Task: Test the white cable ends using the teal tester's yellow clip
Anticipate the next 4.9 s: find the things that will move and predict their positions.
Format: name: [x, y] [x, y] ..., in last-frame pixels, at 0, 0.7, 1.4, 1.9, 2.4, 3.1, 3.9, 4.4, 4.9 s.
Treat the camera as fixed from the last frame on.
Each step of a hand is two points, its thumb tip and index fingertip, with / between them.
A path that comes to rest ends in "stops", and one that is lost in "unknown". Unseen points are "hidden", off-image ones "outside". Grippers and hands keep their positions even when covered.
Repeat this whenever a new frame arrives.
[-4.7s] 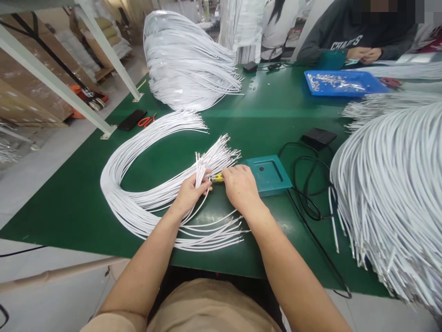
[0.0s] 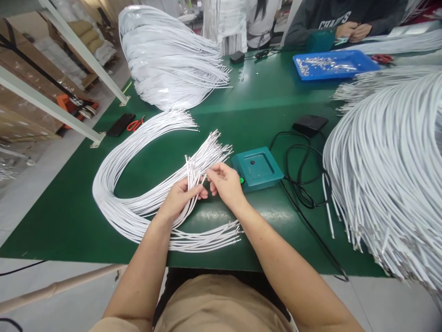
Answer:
left hand: [203, 185]/[204, 181] [204, 184]/[195, 184] [205, 185]/[199, 186] [201, 182]/[195, 184] [200, 180]/[194, 182] [202, 183]/[203, 171] [206, 181]/[205, 174] [204, 183]/[203, 175] [199, 180]/[196, 170]
right hand: [207, 169]/[210, 173] [197, 178]/[202, 181] [199, 176]/[200, 180] [202, 175]/[199, 175] [204, 179]/[204, 182] [207, 176]/[208, 175] [222, 172]/[219, 175] [235, 161]/[236, 149] [183, 217]/[187, 216]

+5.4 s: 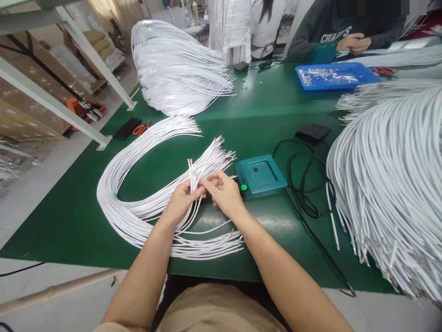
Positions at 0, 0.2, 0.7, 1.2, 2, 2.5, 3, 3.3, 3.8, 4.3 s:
left hand: [205, 187]/[203, 185] [206, 189]/[198, 189] [206, 190]/[197, 189] [208, 190]/[197, 192] [204, 188]/[203, 175] [204, 188]/[204, 177] [204, 188]/[207, 179] [206, 190]/[208, 182] [202, 190]/[203, 181] [197, 190]/[200, 183]
right hand: [205, 180]/[208, 184] [204, 182]/[208, 184] [205, 181]/[206, 185] [208, 175]/[207, 186] [205, 182]/[203, 187] [220, 178]/[219, 181] [222, 180]/[220, 183] [219, 181]/[218, 182] [223, 173]/[228, 160] [187, 233]/[192, 240]

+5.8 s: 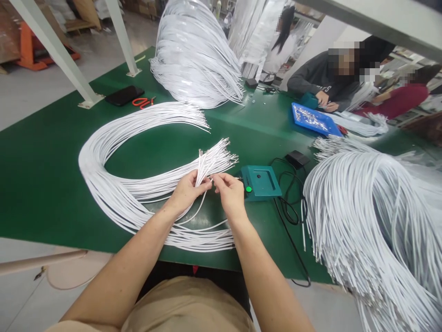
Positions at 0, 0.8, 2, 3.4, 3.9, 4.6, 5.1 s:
left hand: [213, 184]/[208, 182] [214, 185]/[211, 183] [213, 186]/[211, 180] [209, 184]/[208, 183] [209, 185]/[207, 183] [211, 184]/[209, 173] [215, 188]/[213, 183]
right hand: [213, 176]/[212, 181] [217, 178]/[217, 182] [215, 180]/[212, 181] [229, 177]/[225, 177] [241, 171]/[244, 160] [190, 223]/[186, 227] [214, 175]/[216, 177]

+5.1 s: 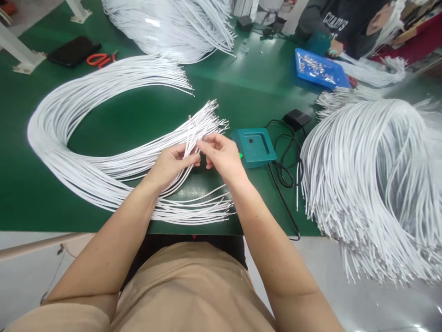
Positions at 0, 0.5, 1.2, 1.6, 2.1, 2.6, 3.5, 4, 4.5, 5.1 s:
left hand: [200, 156]/[200, 152] [199, 153]/[194, 150] [199, 153]/[195, 148] [199, 154]/[195, 150] [198, 155]/[197, 151] [199, 157]/[204, 142] [198, 153]/[200, 152] [199, 156]/[201, 157] [199, 154]/[200, 149] [199, 150]/[200, 146]
right hand: [197, 141]/[201, 143] [210, 130]/[204, 138] [203, 141]/[202, 148] [202, 142]/[200, 145] [202, 143]/[200, 141] [204, 148]/[200, 155] [220, 145]/[217, 149] [221, 145]/[216, 148] [230, 137]/[235, 121] [180, 202]/[179, 200]

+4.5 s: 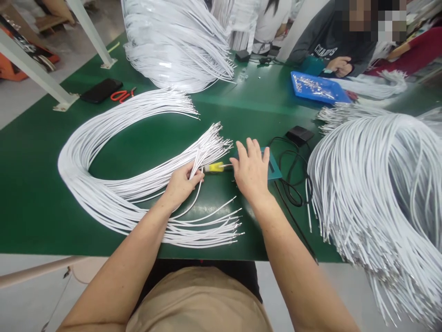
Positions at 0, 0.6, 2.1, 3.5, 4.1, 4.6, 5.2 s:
left hand: [204, 175]/[205, 170] [204, 173]/[204, 168] [210, 170]/[202, 169] [204, 169]/[199, 166] [209, 174]/[209, 159] [208, 171]/[205, 158] [207, 174]/[205, 160]
right hand: [233, 158]/[237, 143] [186, 224]/[185, 222] [213, 160]/[211, 163] [209, 161]/[204, 162] [211, 163]/[209, 170] [213, 163]/[211, 160] [221, 167]/[219, 167]

